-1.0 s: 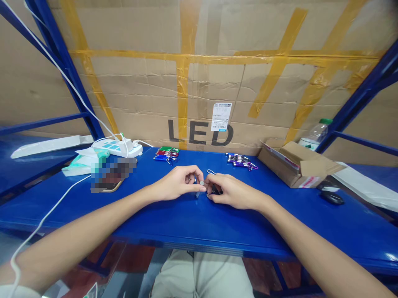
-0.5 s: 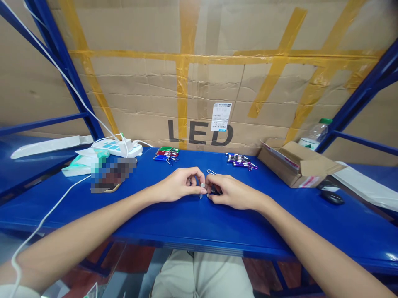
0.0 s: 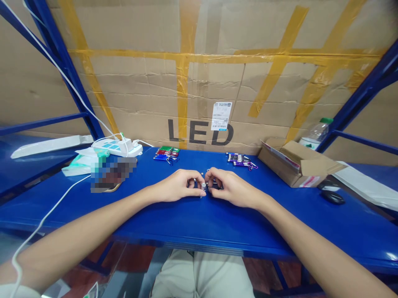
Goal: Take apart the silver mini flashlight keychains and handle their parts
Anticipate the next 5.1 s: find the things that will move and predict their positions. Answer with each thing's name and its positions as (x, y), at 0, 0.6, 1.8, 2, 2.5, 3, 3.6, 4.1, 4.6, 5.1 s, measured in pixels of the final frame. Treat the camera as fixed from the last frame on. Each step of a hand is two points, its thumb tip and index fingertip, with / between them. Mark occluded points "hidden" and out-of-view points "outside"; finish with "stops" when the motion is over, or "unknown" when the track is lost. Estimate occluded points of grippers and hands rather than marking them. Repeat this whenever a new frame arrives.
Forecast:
left hand: (208, 195)/(203, 188) (207, 196)/(201, 196) (207, 197)/(199, 196) (206, 196)/(201, 195) (204, 184)/(208, 184) (204, 186)/(209, 185) (204, 188)/(207, 186) (205, 188)/(206, 186) (204, 188)/(204, 189) (204, 190)/(203, 189)
right hand: (213, 190)/(207, 185) (210, 185)/(206, 175) (208, 186)/(206, 179) (207, 187)/(206, 180) (212, 180)/(208, 177) (215, 182)/(209, 180) (216, 195)/(210, 190) (215, 190)/(210, 187) (209, 182)/(206, 176) (210, 182)/(207, 176)

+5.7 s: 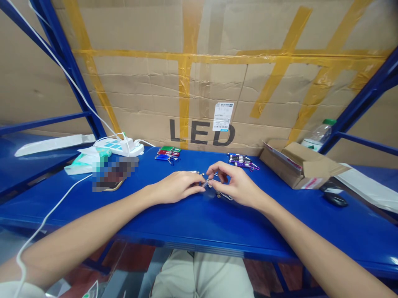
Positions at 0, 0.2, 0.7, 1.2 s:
right hand: (210, 182)/(208, 177) (211, 179)/(209, 177) (217, 181)/(216, 185) (215, 186)/(216, 190)

